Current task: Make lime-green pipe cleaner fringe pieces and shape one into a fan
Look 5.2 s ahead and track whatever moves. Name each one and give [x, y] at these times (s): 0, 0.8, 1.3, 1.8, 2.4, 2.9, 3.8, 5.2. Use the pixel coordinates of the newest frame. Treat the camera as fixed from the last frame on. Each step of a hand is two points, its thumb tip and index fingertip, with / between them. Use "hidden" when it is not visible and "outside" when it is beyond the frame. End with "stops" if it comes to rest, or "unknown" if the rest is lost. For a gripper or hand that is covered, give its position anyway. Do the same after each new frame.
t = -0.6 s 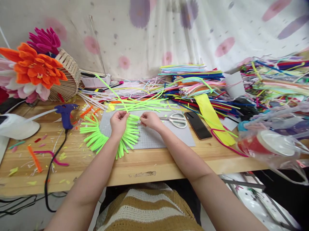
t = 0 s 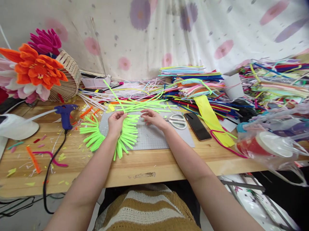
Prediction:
left hand: [129, 114]/[124, 113] [128, 112]/[128, 115] [132, 116]/[127, 115] [134, 118]/[129, 117] [134, 120]/[131, 117] [136, 121]/[133, 117] [137, 120]/[135, 116] [137, 115]/[136, 118]
right hand: [142, 117]/[140, 113] [139, 118]/[141, 119] [137, 119]/[138, 120] [142, 117]/[142, 119] [140, 118]/[141, 117] [136, 120]/[137, 121] [136, 121]/[138, 122] [136, 118]/[136, 119]

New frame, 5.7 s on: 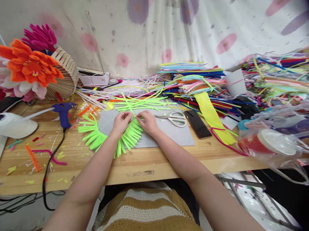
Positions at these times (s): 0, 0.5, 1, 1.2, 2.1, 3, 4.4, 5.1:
left hand: [134, 114]/[132, 116] [134, 119]/[132, 118] [134, 118]/[132, 118] [134, 118]/[132, 117] [137, 120]/[134, 119] [136, 119]/[135, 118] [135, 117]/[131, 119] [132, 117]/[128, 118]
right hand: [137, 118]/[136, 119] [135, 120]/[135, 122] [135, 119]/[136, 120] [136, 118]/[135, 118] [137, 119]/[137, 120] [137, 119]/[138, 120] [141, 114]/[140, 116] [143, 113]/[143, 116]

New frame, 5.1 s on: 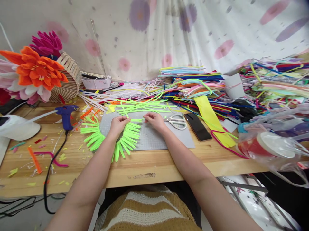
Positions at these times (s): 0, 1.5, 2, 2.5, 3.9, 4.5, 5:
left hand: [133, 119]/[130, 120] [139, 124]/[135, 120] [142, 126]/[139, 117] [141, 126]/[139, 122] [137, 122]/[137, 124] stops
right hand: [144, 116]/[144, 118] [155, 120]/[153, 118] [148, 120]/[145, 119] [147, 123]/[145, 124] [141, 124]/[140, 125] stops

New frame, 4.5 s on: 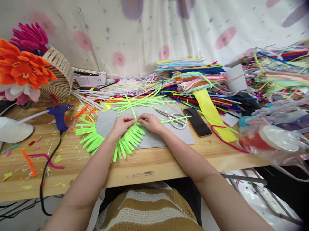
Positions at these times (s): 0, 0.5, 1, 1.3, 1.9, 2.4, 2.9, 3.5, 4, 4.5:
left hand: [138, 121]/[136, 121] [136, 120]/[134, 121] [137, 122]/[135, 121] [136, 122]/[135, 123] [137, 122]/[136, 123] [139, 121]/[135, 121] [134, 120]/[134, 122] [137, 120]/[135, 120] [137, 116]/[135, 117] [136, 115]/[135, 117]

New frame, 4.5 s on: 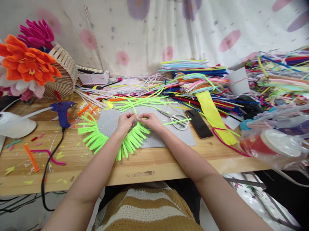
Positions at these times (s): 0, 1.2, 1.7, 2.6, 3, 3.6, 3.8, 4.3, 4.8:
lime-green pipe cleaner fringe: [113, 137] [112, 137] [112, 137] [105, 132] [100, 129] [103, 135] [102, 136] [103, 133] [104, 133]
white-handled scissors: [176, 120] [176, 120] [176, 120] [176, 120] [173, 118] [146, 101] [130, 109] [139, 105] [141, 118]
single lime-green pipe cleaner: [165, 124] [166, 124] [165, 123] [153, 126] [151, 128] [157, 139] [153, 138] [155, 137] [154, 144]
left hand: [138, 114]/[137, 117] [140, 119]/[136, 119] [137, 117]/[135, 121] [126, 112]/[125, 110] [124, 113]/[121, 104] [132, 121]/[126, 101] [133, 122]/[125, 106] [131, 115]/[130, 115] [131, 114]/[129, 113]
right hand: [137, 119]/[139, 121] [139, 120]/[141, 121] [140, 120]/[140, 121] [161, 114]/[162, 116] [176, 122]/[177, 116] [142, 106]/[147, 105] [131, 111]/[136, 108] [140, 111]/[144, 107] [143, 121]/[145, 118]

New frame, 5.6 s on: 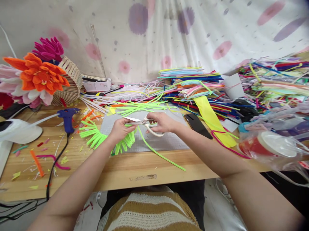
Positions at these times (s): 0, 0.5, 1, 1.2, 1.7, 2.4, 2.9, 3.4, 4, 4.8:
white-handled scissors: [146, 123] [146, 124] [147, 123] [149, 120] [171, 114] [170, 119] [169, 124] stops
single lime-green pipe cleaner: [158, 154] [158, 155] [157, 155] [156, 158] [152, 144] [155, 132] [154, 125] [153, 123] [153, 122] [147, 124]
left hand: [139, 125]/[137, 123] [140, 127]/[137, 123] [139, 126]/[136, 123] [138, 125]/[134, 123] [128, 117]/[125, 117] [136, 119]/[133, 120] [128, 120]/[127, 120] [127, 121]/[126, 121] [128, 122]/[127, 122] [125, 121]/[125, 122]
right hand: [147, 132]/[147, 123] [147, 134]/[149, 124] [147, 132]/[151, 124] [148, 124]/[153, 119] [175, 118]/[175, 114] [161, 119]/[160, 117] [144, 124]/[143, 127] [143, 122]/[141, 124] [143, 122]/[142, 123] [145, 125]/[144, 122]

